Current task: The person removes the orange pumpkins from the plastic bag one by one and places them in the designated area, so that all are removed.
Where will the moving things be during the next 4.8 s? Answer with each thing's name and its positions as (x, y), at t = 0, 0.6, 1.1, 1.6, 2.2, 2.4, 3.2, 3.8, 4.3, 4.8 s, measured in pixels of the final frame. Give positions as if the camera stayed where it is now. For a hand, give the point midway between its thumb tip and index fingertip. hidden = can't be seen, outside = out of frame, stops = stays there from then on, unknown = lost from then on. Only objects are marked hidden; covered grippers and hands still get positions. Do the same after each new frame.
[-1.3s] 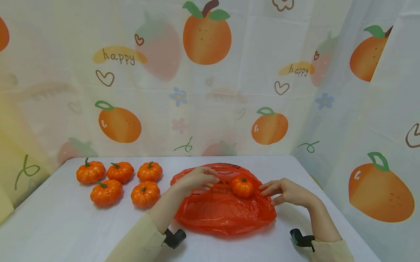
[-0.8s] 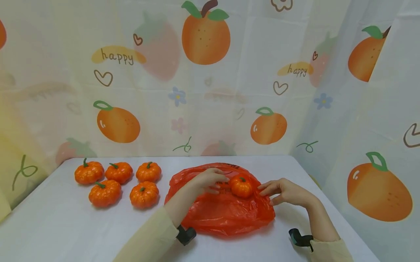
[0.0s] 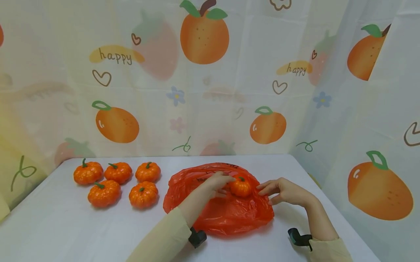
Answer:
small orange pumpkin: (241, 186) (241, 186) (241, 186) (241, 186) (241, 187) (241, 186) (240, 188) (236, 185) (228, 179) (215, 174)
left hand: (226, 176) (227, 176) (227, 176) (228, 179) (227, 181) (227, 182) (228, 185) (226, 182) (219, 174) (205, 169)

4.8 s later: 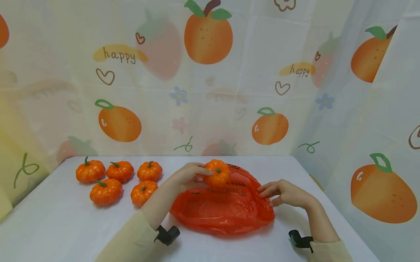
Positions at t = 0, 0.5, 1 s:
small orange pumpkin: (217, 174) (200, 165) (179, 159)
left hand: (207, 169) (190, 161) (171, 156)

